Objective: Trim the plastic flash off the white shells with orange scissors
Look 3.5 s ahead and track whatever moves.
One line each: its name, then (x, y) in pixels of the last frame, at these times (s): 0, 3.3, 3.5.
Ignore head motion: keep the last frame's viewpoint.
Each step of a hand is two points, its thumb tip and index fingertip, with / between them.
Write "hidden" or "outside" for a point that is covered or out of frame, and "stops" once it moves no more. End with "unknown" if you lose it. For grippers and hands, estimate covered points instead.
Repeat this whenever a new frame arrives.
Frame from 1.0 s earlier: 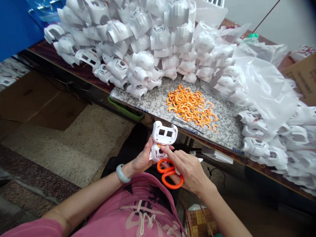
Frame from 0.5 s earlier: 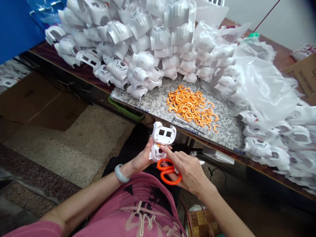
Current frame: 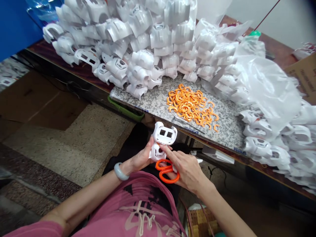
orange-handled scissors: (167, 170) (171, 160) (165, 154)
right hand: (165, 167)/(161, 146) (179, 162)/(173, 158) (171, 153)/(168, 151)

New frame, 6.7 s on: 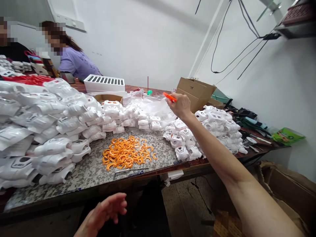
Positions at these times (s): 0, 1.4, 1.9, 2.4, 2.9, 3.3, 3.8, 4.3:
orange-handled scissors: (170, 97) (150, 92) (147, 104) (155, 101) (163, 99) (161, 127) (146, 176) (158, 171)
white plastic shell: hidden hidden hidden hidden hidden (148, 139) (130, 186) (111, 231)
translucent plastic sheet: (156, 107) (137, 98) (134, 101) (136, 100) (141, 96) (159, 114) stops
left hand: (107, 195)/(123, 196) (126, 93)/(116, 97) (116, 94)/(105, 95) (113, 98)/(105, 97) (121, 99)/(121, 92) (123, 150)/(129, 138) (94, 199)/(119, 185) (103, 216)/(123, 207)
right hand: (167, 100)/(168, 100) (149, 98)/(150, 96) (146, 109)/(148, 108) (155, 108)/(156, 106) (163, 107)/(161, 103) (152, 137)/(149, 122) (129, 193)/(130, 172) (150, 175)/(150, 169)

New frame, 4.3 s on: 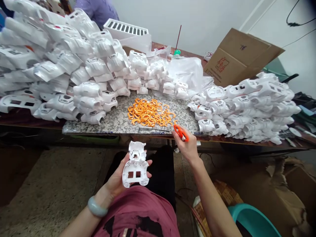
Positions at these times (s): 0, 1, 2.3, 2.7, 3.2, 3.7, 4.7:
orange-handled scissors: (181, 133) (183, 133) (171, 162) (161, 173) (164, 163) (165, 159) (183, 143)
white plastic shell: (136, 165) (138, 162) (141, 160) (143, 160) (138, 158) (135, 158) (131, 159)
left hand: (130, 154)/(145, 153) (130, 151)/(148, 155) (133, 152)/(149, 153) (139, 155)/(149, 157) (133, 153)/(144, 153) (130, 151)/(142, 151) (126, 153)/(137, 152)
right hand: (172, 134)/(172, 130) (177, 131)/(179, 135) (173, 158)/(165, 156) (163, 164)/(152, 161) (161, 160)/(150, 155) (163, 157)/(153, 154) (171, 145)/(170, 139)

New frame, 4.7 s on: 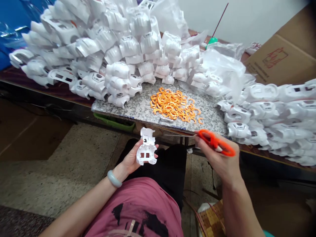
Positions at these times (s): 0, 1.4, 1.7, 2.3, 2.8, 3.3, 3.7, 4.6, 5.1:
orange-handled scissors: (212, 142) (203, 128) (197, 142) (214, 147) (186, 151) (207, 112) (208, 105) (176, 162) (165, 163)
white plastic shell: (147, 146) (157, 151) (164, 153) (168, 143) (136, 134) (131, 148) (136, 147) (155, 135) (156, 134)
orange C-shaped clip: hidden hidden hidden hidden hidden hidden hidden (158, 137) (153, 141)
left hand: (144, 139)/(153, 141) (160, 162)/(161, 150) (163, 167)/(166, 147) (141, 141)/(146, 134) (138, 135)/(153, 130) (132, 150)/(143, 144) (139, 148)/(148, 145) (138, 128)/(166, 132) (140, 127)/(167, 128)
right hand: (196, 140)/(195, 134) (195, 128)/(195, 127) (184, 144)/(182, 141) (191, 144)/(188, 142) (175, 147)/(171, 142) (201, 114)/(200, 116) (202, 108)/(205, 113) (170, 152)/(163, 142) (163, 150)/(156, 144)

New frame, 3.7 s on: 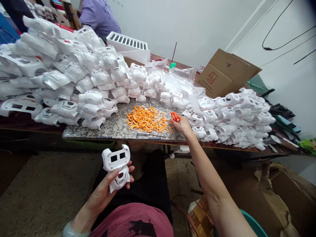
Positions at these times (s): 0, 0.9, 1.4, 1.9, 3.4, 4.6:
orange-handled scissors: (175, 117) (150, 172) (143, 175) (147, 180) (148, 176) (175, 147)
white plastic shell: (118, 167) (134, 151) (134, 150) (132, 152) (134, 154) (135, 154)
left hand: (120, 167)/(130, 162) (118, 148)/(144, 147) (119, 147)/(144, 143) (115, 148)/(145, 151) (120, 149)/(144, 149) (120, 150)/(146, 156)
right hand: (171, 120)/(174, 124) (146, 164)/(138, 157) (140, 164)/(134, 160) (141, 172)/(133, 161) (143, 175)/(135, 158) (162, 147)/(156, 145)

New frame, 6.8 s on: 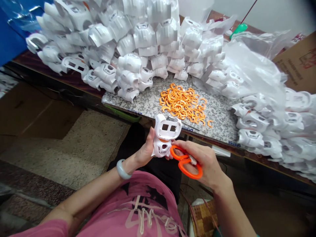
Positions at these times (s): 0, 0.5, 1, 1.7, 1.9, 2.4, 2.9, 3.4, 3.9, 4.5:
orange-handled scissors: (185, 161) (287, 159) (240, 158) (187, 148) (191, 148) (268, 147) outside outside outside outside
white plastic shell: (165, 135) (168, 139) (175, 143) (159, 129) (167, 129) (241, 112) outside outside stops
orange C-shaped clip: (164, 140) (167, 142) (172, 150) (158, 130) (163, 131) (234, 114) hidden hidden hidden hidden
left hand: (151, 127)/(176, 139) (154, 128)/(178, 145) (161, 133)/(185, 151) (146, 124)/(168, 127) (149, 122)/(170, 125) (161, 122)/(181, 134) (150, 125)/(164, 138) (153, 129)/(166, 141) (154, 128)/(162, 139) (310, 64)/(287, 89)
right hand: (183, 156)/(174, 146) (273, 147)/(248, 146) (223, 149)/(208, 151) (174, 150)/(176, 145) (175, 149)/(178, 145) (248, 137)/(243, 140) outside (315, 102)/(300, 101) (303, 95)/(301, 98) (308, 102)/outside

